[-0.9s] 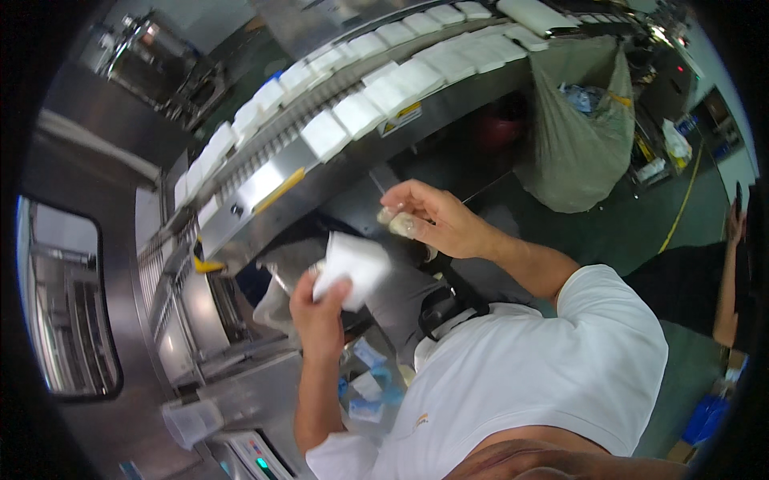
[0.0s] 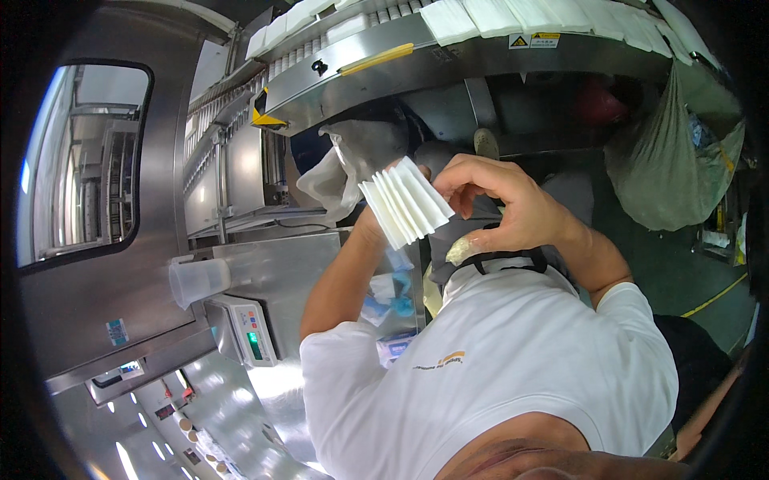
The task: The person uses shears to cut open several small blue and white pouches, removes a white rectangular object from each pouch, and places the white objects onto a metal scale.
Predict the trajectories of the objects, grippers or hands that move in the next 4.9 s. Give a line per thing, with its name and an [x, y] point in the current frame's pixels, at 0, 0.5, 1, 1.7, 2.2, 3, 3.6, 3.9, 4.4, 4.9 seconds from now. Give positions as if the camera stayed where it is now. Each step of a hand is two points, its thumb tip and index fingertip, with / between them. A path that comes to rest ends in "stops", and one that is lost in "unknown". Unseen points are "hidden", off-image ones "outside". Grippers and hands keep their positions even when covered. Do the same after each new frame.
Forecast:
stack of folded white wipes: [406, 203] [406, 208] [389, 208] [367, 197] [382, 198] [439, 155] [446, 156] [455, 196] [387, 253] [241, 373]
left hand: [400, 178]/[406, 180] [411, 188]/[411, 192] [415, 194]/[422, 195] [408, 191]/[422, 183] [428, 187]/[444, 175] [432, 168]/[427, 147] [441, 171]/[404, 130] [441, 210]/[408, 169] [373, 271]/[353, 260] [243, 380]/[243, 379]
right hand: [461, 242]/[435, 196] [458, 236]/[439, 201] [418, 263]/[416, 191] [389, 256]/[393, 177] [406, 238]/[404, 177] [450, 192]/[465, 139] [483, 160]/[479, 144] [489, 188]/[486, 199] [407, 231]/[387, 213] [388, 259]/[359, 257]

